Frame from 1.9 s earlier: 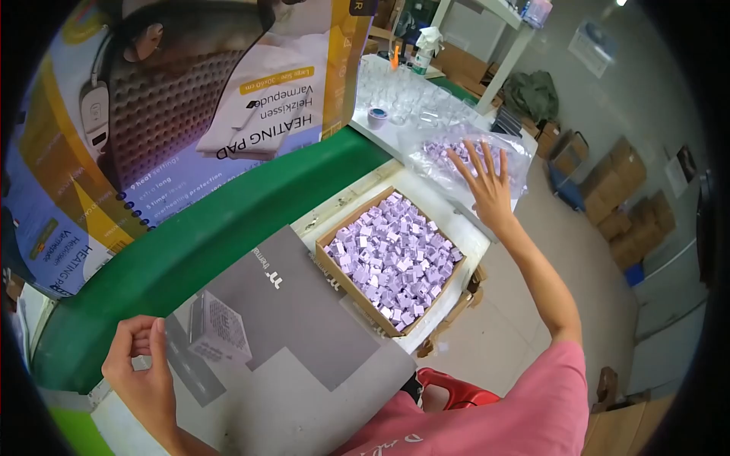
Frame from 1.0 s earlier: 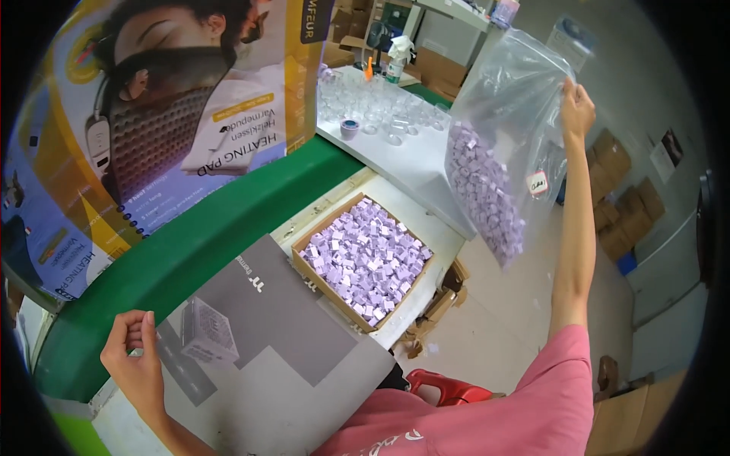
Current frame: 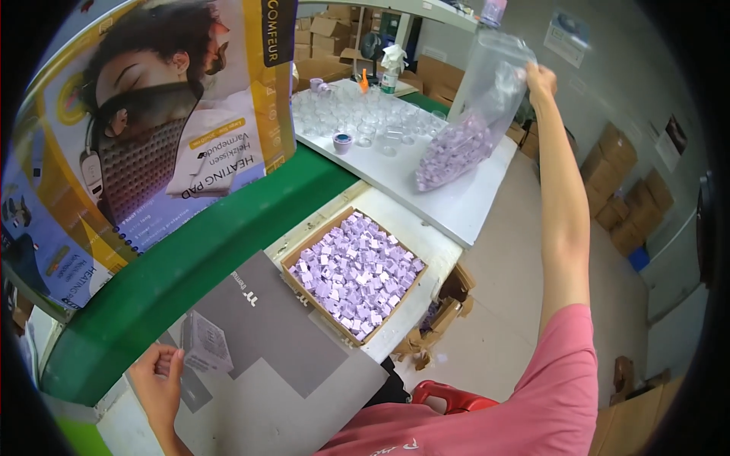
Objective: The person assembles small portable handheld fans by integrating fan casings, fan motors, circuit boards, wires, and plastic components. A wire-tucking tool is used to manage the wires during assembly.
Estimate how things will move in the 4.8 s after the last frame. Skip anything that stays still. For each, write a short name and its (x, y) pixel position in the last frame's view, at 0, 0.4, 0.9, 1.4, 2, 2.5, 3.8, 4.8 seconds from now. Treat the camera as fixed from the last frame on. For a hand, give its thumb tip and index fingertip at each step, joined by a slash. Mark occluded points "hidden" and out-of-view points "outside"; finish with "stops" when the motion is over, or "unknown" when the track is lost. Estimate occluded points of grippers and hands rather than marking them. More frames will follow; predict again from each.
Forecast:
clear plastic bag of purple parts: (477, 120) (455, 133) (451, 145) (441, 148) (443, 151) (435, 154) stops
left hand: (177, 352)/(175, 358) (173, 368)/(171, 372) (232, 294)/(225, 282) (202, 348)/(197, 342) (182, 395)/(177, 390) (194, 361)/(189, 354) (205, 325)/(191, 313) (206, 328)/(192, 321)
right hand: (525, 63)/(527, 70) (503, 101)/(490, 115) (504, 117)/(497, 118) (473, 117)/(468, 112) (441, 138)/(440, 122) (376, 261)/(370, 247) (191, 303)/(190, 298) (200, 312)/(191, 308)

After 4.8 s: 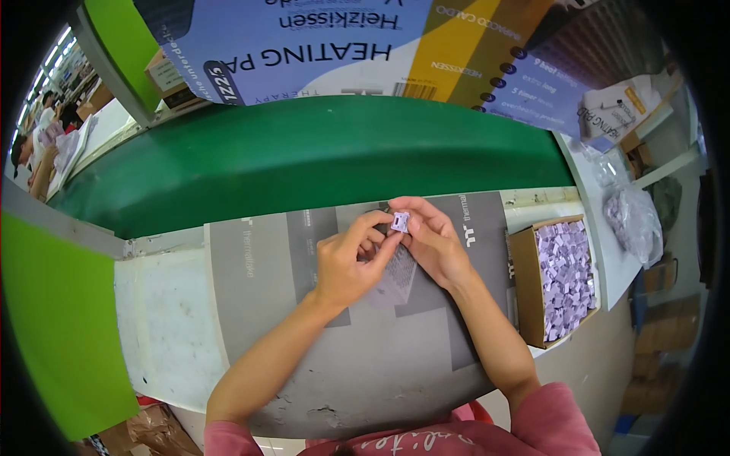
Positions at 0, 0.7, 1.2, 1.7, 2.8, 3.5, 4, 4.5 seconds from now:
small purple plastic connector piece: (400, 221) (397, 229) (397, 226) (400, 232) (390, 232) (362, 230) (351, 237) (354, 223)
left hand: (395, 235)/(388, 220) (391, 239)/(385, 226) (389, 241)/(380, 233) (389, 242)/(383, 233) (391, 240)/(382, 234) (363, 201)/(357, 204) (475, 109)/(467, 90) (377, 179)/(368, 160)
right hand: (412, 217)/(393, 203) (406, 236)/(392, 204) (406, 239)/(405, 213) (408, 245)/(416, 230) (391, 240)/(394, 227) (365, 224)/(361, 216) (350, 237)/(346, 220) (357, 227)/(354, 208)

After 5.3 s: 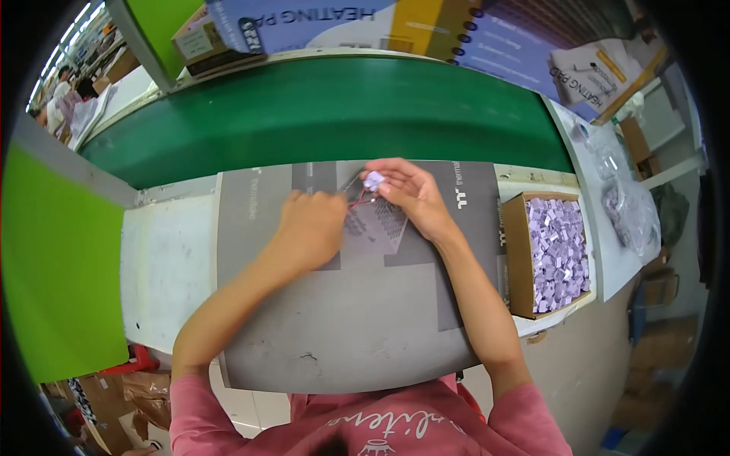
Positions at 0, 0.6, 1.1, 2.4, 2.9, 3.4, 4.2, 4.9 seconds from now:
small purple plastic connector piece: (373, 180) (398, 173) (391, 174) (385, 184) (378, 192) (366, 205) (347, 236) (345, 238)
left hand: (335, 215)/(331, 210) (379, 190)/(371, 210) (369, 175)/(367, 197) (376, 179)/(374, 200) (383, 190)/(371, 209) (365, 221)/(345, 220) (321, 271)/(305, 223) (335, 279)/(309, 239)
right hand: (378, 189)/(369, 165) (402, 180)/(398, 154) (392, 187)/(396, 161) (388, 192)/(388, 168) (384, 202)/(376, 177) (375, 214)/(367, 192) (357, 247)/(345, 226) (353, 248)/(340, 226)

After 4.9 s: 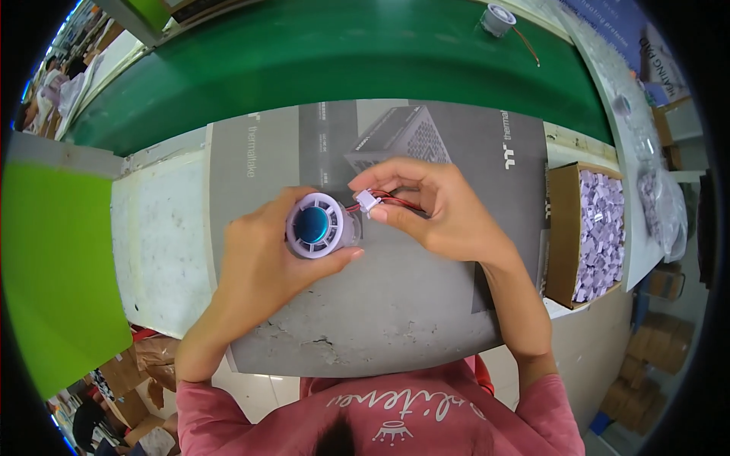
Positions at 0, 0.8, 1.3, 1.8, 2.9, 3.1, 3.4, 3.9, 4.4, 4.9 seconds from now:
small purple plastic connector piece: (367, 201) (366, 197) (373, 202) (390, 200) hidden hidden hidden hidden (228, 175) (211, 307)
purple fan head with blue center and wires: (319, 226) (318, 220) (320, 213) (328, 205) (283, 197) (284, 205) (327, 239) (254, 220) (136, 185) (108, 274)
left hand: (353, 254)/(320, 201) (357, 255)/(323, 189) (356, 257)/(330, 175) (369, 249)/(345, 159) (375, 242)/(285, 78) (358, 236)/(316, 114) (341, 244)/(344, 197) (334, 249)/(348, 220) (125, 190)/(165, 97) (36, 265)/(174, 83)
right hand: (377, 214)/(361, 185) (374, 211)/(359, 175) (385, 214)/(369, 180) (397, 213)/(388, 176) (399, 220)/(401, 175) (380, 215)/(380, 151) (293, 247)/(281, 188) (285, 215)/(289, 206) (250, 306)/(238, 100) (269, 334)/(196, 352)

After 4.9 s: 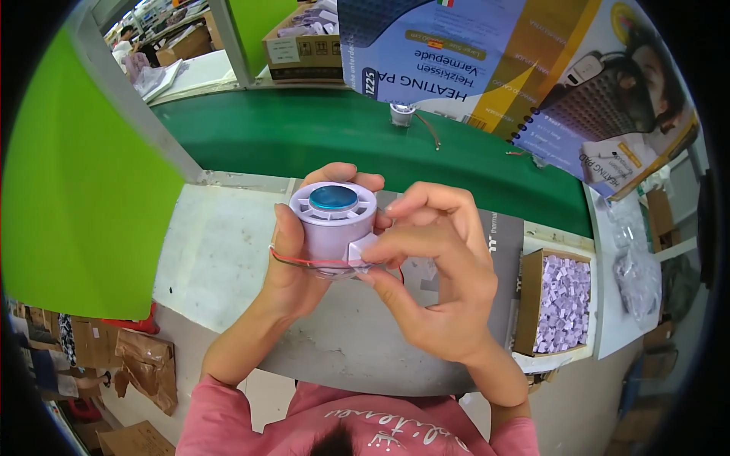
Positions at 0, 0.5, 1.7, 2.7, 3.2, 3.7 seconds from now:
small purple plastic connector piece: (363, 251) (377, 253) hidden hidden hidden hidden
purple fan head with blue center and wires: (334, 225) (348, 231) (253, 139) stops
purple fan head with gray square plate and wires: (401, 113) (401, 113) hidden (354, 263) (355, 258) (359, 257)
small purple plastic connector piece: hidden hidden hidden (438, 234) (429, 224) (422, 236)
left hand: (250, 202)/(346, 167) (367, 272)/(367, 189) (359, 124)/(358, 102) (402, 249)/(398, 262) (408, 234)/(407, 237) (411, 243)/(413, 245)
right hand: (370, 274)/(371, 252) (405, 253)/(404, 236) (543, 304)/(549, 283) (437, 249)/(435, 219) (433, 232)/(434, 210) (426, 245)/(424, 224)

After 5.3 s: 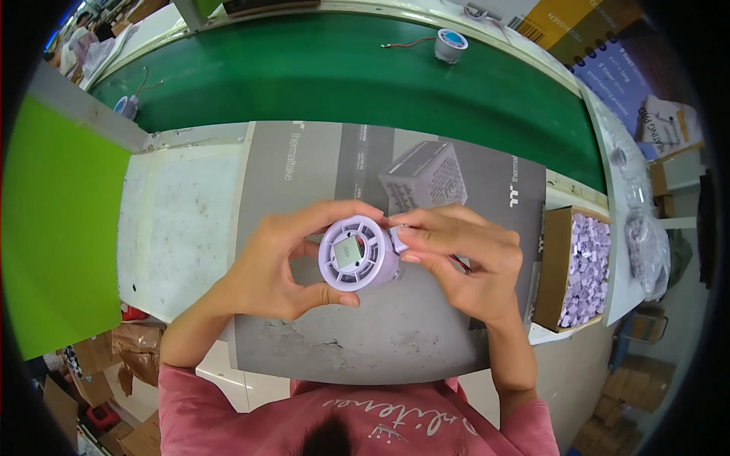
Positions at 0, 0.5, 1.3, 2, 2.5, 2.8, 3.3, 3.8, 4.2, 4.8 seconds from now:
purple fan head with gray square plate and wires: (357, 253) (374, 264) (332, 223) (332, 232) (330, 242) (326, 249) (320, 239) (313, 237) (277, 249) (249, 238)
small purple plastic connector piece: (399, 238) (434, 255) (389, 240) (366, 232) (375, 233) (374, 241) (357, 233) (345, 227) (331, 230) (294, 221)
left hand: (359, 310)/(375, 212) (360, 359)/(387, 205) (338, 247)/(332, 180) (331, 255)/(338, 190) (322, 293)/(318, 163) (316, 310)/(324, 168) (332, 266)/(325, 198) (321, 255)/(327, 196) (259, 299)/(285, 171) (210, 250)/(255, 162)
right hand: (410, 252)/(406, 234) (433, 272)/(439, 251) (359, 234)/(360, 216) (367, 243)/(362, 220) (382, 250)/(385, 233) (381, 257)/(383, 241) (349, 242)/(344, 231) (346, 239)/(348, 226) (333, 247)/(328, 211) (303, 237)/(297, 209)

